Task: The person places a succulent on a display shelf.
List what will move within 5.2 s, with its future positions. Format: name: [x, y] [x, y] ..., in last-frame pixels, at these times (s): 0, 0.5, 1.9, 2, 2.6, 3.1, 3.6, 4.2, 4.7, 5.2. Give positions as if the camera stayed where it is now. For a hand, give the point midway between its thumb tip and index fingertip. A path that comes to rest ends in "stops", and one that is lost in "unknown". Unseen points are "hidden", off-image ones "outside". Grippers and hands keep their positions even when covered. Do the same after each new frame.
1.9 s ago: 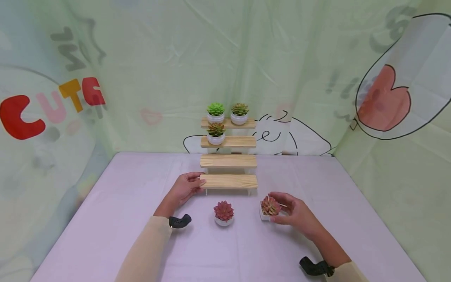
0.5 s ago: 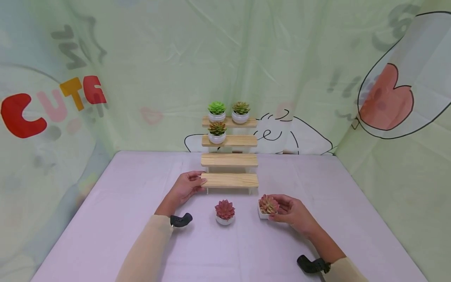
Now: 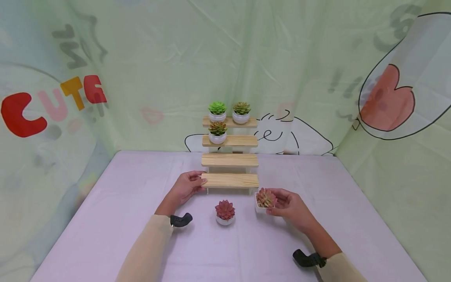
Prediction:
pink succulent in square white pot: [265, 201] [261, 187] [249, 149] [249, 147] [247, 133] [243, 132] stops
right hand: [276, 200] [271, 186] [262, 149] [261, 147] [259, 134] [256, 132] [256, 133] [256, 133] [260, 138] [257, 158]

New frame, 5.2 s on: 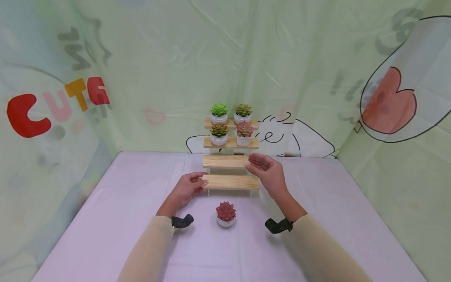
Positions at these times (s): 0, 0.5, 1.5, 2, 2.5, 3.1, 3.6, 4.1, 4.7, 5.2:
red succulent in round white pot: [225, 214] [225, 214] [226, 214] [226, 214] [226, 214] [228, 210] [228, 205] [228, 195] [227, 176] [225, 163]
right hand: [258, 159] [253, 182] [234, 214] [235, 214] [235, 214] [236, 210] [237, 204] [236, 194] [236, 175] [235, 162]

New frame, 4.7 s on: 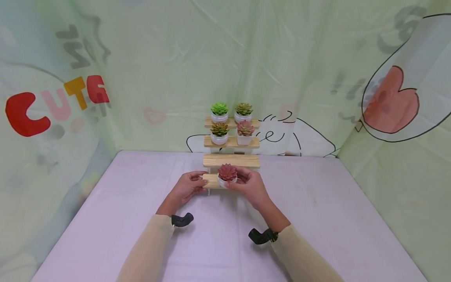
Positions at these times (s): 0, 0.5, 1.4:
red succulent in round white pot: [228, 175] [226, 162] [220, 155]
right hand: [237, 174] [236, 161] [229, 155]

